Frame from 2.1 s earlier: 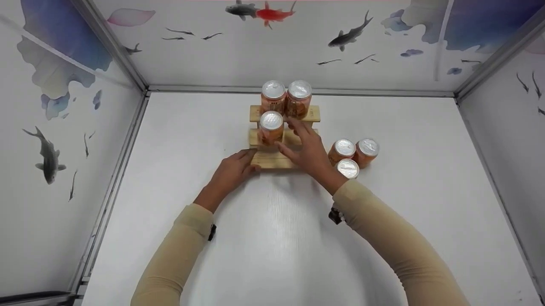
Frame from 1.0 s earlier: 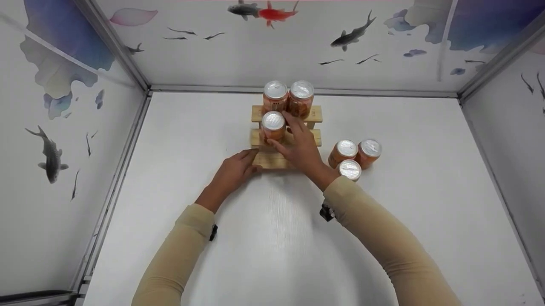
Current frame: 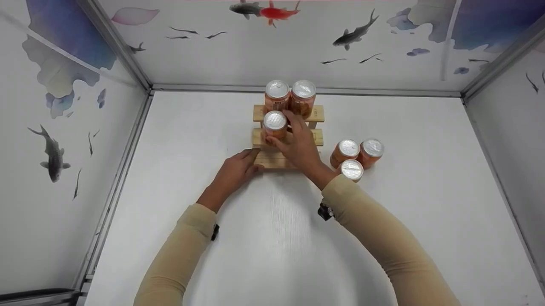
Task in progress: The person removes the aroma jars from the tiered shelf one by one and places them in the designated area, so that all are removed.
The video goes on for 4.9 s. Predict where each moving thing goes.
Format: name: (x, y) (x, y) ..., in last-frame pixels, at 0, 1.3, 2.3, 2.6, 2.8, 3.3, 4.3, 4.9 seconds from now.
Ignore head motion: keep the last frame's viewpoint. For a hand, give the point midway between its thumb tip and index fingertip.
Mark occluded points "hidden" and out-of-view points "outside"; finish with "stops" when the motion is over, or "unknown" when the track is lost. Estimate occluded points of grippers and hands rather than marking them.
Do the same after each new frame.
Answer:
orange jar with silver lid: (274, 128) (292, 132) (326, 136) (336, 138) (343, 139) (356, 142) (375, 149) (382, 154)
right hand: (279, 126) (296, 130) (331, 135) (342, 137) (349, 138) (362, 140) (380, 147) (388, 152)

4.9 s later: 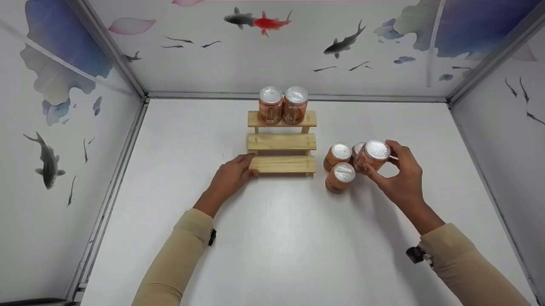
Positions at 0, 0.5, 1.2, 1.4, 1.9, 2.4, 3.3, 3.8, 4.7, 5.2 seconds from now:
orange jar with silver lid: (373, 156) (375, 160) (372, 169) (371, 172) (368, 176) (366, 177) (367, 176) (367, 176) (366, 176) (362, 180)
right hand: (378, 155) (379, 160) (377, 169) (375, 172) (371, 177) (369, 178) (369, 177) (369, 177) (369, 177) (373, 168)

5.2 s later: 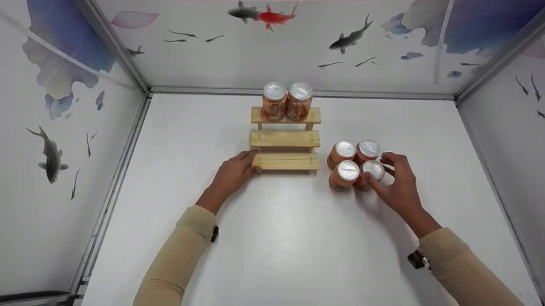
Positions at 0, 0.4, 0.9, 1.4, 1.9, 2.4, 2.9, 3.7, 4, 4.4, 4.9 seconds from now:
right hand: (378, 166) (375, 154) (362, 141) (345, 127) (328, 119) (317, 113) (311, 105) (305, 99) stops

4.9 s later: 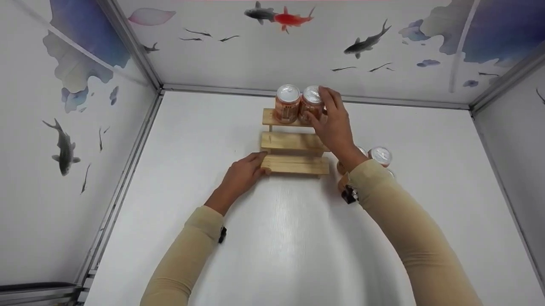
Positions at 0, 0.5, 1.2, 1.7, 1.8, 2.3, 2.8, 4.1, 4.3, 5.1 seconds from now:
orange jar with silver lid: (313, 104) (315, 104) (327, 108) (339, 113) (341, 115) (355, 118) (368, 122) (404, 136) (408, 136) (409, 146)
right hand: (315, 102) (319, 102) (330, 106) (342, 112) (345, 113) (358, 116) (372, 119) (408, 133) (412, 134) (413, 144)

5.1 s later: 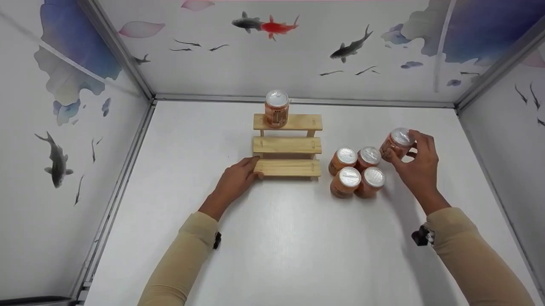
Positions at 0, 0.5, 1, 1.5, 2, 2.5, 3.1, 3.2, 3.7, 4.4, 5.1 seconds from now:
orange jar with silver lid: (397, 144) (393, 152) (391, 158) stops
right hand: (400, 143) (396, 152) (392, 157) (391, 158) (392, 159) (392, 159) (393, 157) (393, 155) (392, 149) (378, 136) (360, 127)

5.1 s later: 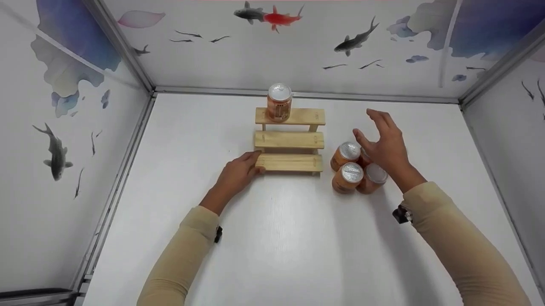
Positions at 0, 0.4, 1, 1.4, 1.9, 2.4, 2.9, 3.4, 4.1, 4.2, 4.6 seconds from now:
right hand: (363, 122) (346, 118) (322, 115) (309, 113) (295, 110) (288, 105) (286, 100) (285, 98) (286, 100) (287, 101) (291, 100)

